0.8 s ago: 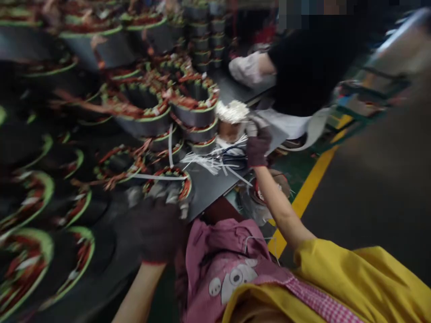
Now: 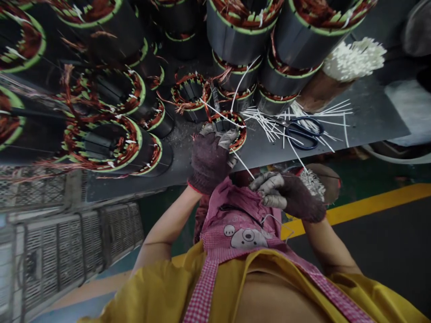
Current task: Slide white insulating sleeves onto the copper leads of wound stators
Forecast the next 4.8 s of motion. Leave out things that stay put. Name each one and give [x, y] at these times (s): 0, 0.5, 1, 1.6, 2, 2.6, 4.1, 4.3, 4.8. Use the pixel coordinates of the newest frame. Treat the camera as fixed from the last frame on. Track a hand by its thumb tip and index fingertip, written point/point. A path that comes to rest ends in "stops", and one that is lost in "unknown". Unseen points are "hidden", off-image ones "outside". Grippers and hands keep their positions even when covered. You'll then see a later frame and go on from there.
white insulating sleeve: [244, 166] [249, 162] [246, 164] [252, 159] [259, 160] [243, 158] [238, 156] stops
left hand: [237, 153]/[236, 137] [236, 153]/[236, 138] [232, 153]/[235, 139] [233, 154]/[238, 137] [236, 154]/[235, 137] [235, 154]/[235, 137] [237, 149]/[238, 147] stops
right hand: [260, 203]/[262, 200] [263, 203]/[264, 198] [261, 204]/[262, 199] [263, 199]/[263, 194] [263, 194]/[263, 190] [247, 171]/[248, 170] [239, 159]/[237, 162] stops

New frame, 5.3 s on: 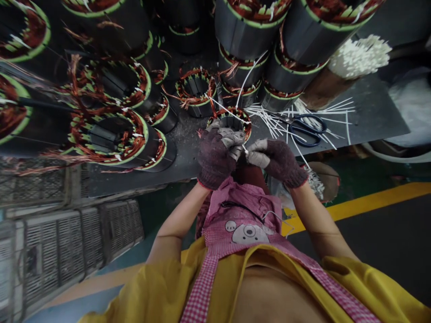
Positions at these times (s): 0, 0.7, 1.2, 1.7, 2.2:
white insulating sleeve: [245, 150] [239, 140] [234, 132] [235, 89] [235, 89]
dark-handled scissors: [300, 128] [300, 128] [300, 128] [298, 122] [300, 143]
left hand: [241, 144]/[242, 143] [245, 143]/[241, 141] [238, 146]/[239, 136] [234, 133]/[237, 126] [241, 141]/[238, 130]
right hand: [244, 156]/[242, 158] [261, 134]/[256, 139] [241, 148]/[241, 153] [301, 134]/[303, 131] [298, 148]/[305, 134]

